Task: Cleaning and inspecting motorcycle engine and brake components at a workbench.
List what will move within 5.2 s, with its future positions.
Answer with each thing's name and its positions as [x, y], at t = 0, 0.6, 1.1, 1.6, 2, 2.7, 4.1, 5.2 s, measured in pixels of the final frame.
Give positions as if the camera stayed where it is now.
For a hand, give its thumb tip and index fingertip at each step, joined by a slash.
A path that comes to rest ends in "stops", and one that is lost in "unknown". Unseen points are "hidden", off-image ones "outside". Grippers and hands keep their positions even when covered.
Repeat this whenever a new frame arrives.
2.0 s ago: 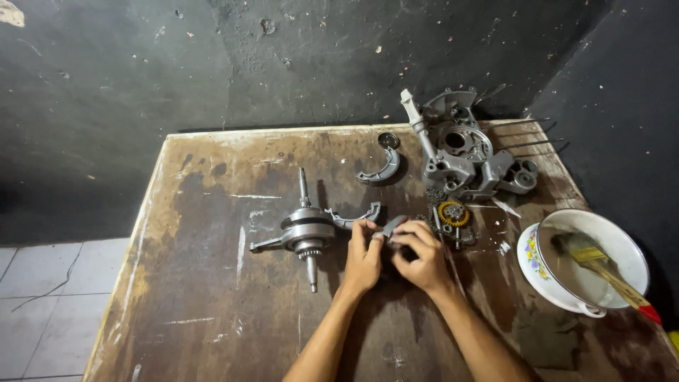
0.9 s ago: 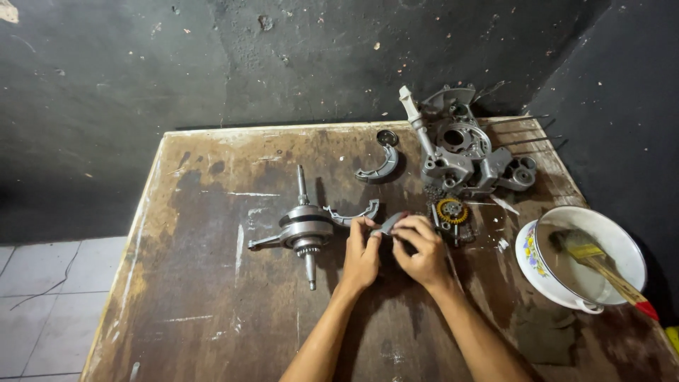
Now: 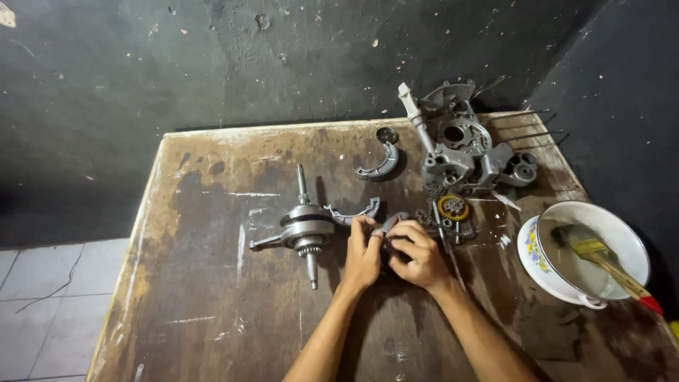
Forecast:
small reddish sandpaper piece: [399, 219] [396, 225] [396, 216] [399, 218] [390, 226] [388, 235] [392, 223] [393, 216]

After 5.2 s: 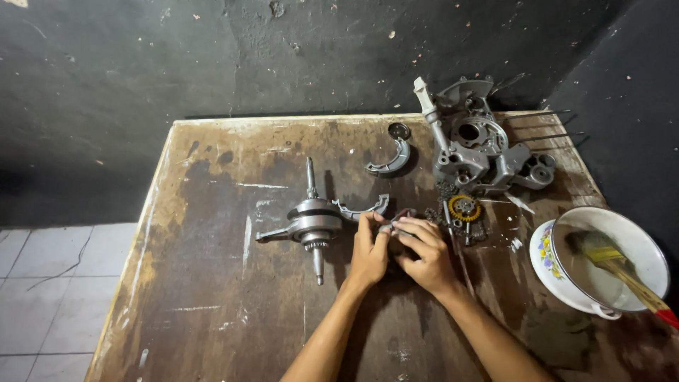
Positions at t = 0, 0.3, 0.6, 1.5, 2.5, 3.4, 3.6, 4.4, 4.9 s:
small reddish sandpaper piece: [402, 215] [405, 216] [405, 220] [404, 222] [406, 216] [398, 234] [406, 217] stops

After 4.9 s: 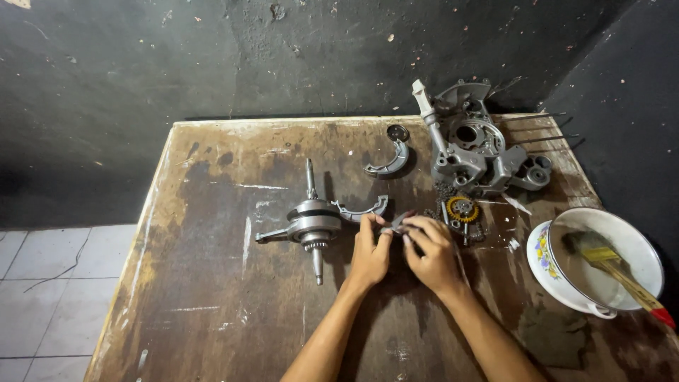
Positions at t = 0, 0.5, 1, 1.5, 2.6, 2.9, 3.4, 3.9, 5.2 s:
right hand: [408, 239]/[404, 227] [406, 242]/[403, 232] [401, 255]/[397, 243] [407, 244]/[402, 231] [403, 247]/[398, 233] [402, 252]/[398, 231] [403, 246]/[400, 235] stops

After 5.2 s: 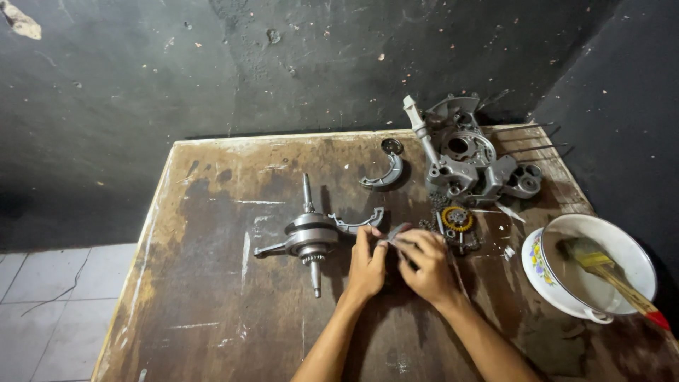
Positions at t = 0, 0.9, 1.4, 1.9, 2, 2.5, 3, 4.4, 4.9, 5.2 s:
small reddish sandpaper piece: [403, 229] [401, 230] [403, 231] [400, 232] [405, 230] [393, 242] [393, 242] [403, 230] [396, 236] [397, 242]
right hand: [400, 254]/[397, 242] [399, 260]/[397, 250] [405, 245]/[403, 237] [402, 258]/[396, 245] [407, 246]/[404, 235] [396, 268]/[394, 259] [394, 277]/[395, 263] [402, 253]/[400, 241] [398, 264]/[398, 254] [400, 262]/[400, 253]

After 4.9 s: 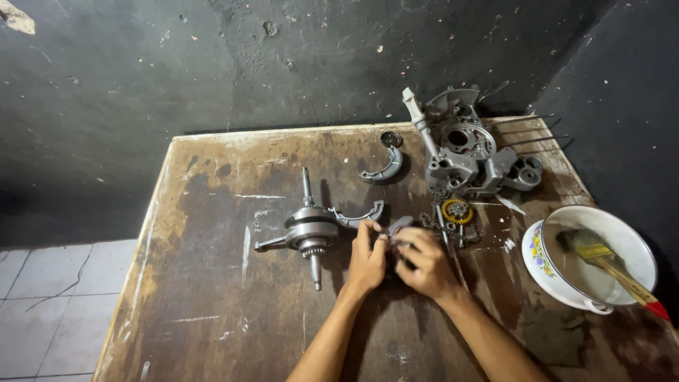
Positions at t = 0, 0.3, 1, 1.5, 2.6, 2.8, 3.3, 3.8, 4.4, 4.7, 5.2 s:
right hand: [399, 258]/[398, 247] [401, 255]/[400, 246] [410, 235]/[409, 229] [399, 253]/[398, 246] [395, 267]/[399, 257] [408, 240]/[406, 234] [399, 260]/[397, 251] [403, 248]/[403, 240] [405, 242]/[403, 233] [407, 238]/[407, 234] [402, 254]/[399, 248]

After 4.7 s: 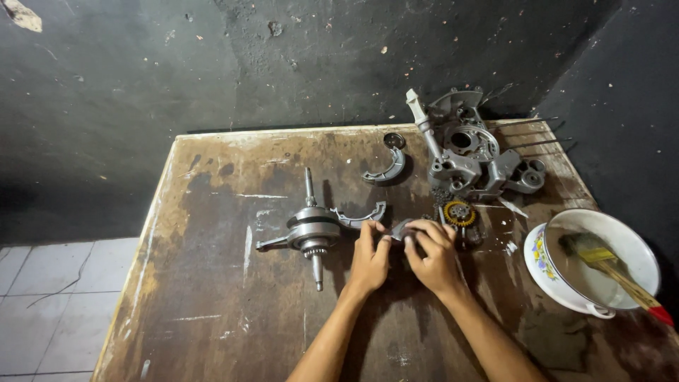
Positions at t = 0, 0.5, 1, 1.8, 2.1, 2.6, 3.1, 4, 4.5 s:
small reddish sandpaper piece: [407, 226] [398, 235] [401, 232] [407, 225] [406, 234] [395, 241] [397, 237] [396, 234] [402, 231]
right hand: [407, 239]/[408, 235] [402, 255]/[400, 248] [402, 251]/[401, 242] [409, 240]/[406, 233] [408, 243]/[407, 237] [399, 258]/[398, 250] [401, 258]/[400, 252] [402, 257]/[399, 247] [403, 254]/[400, 245]

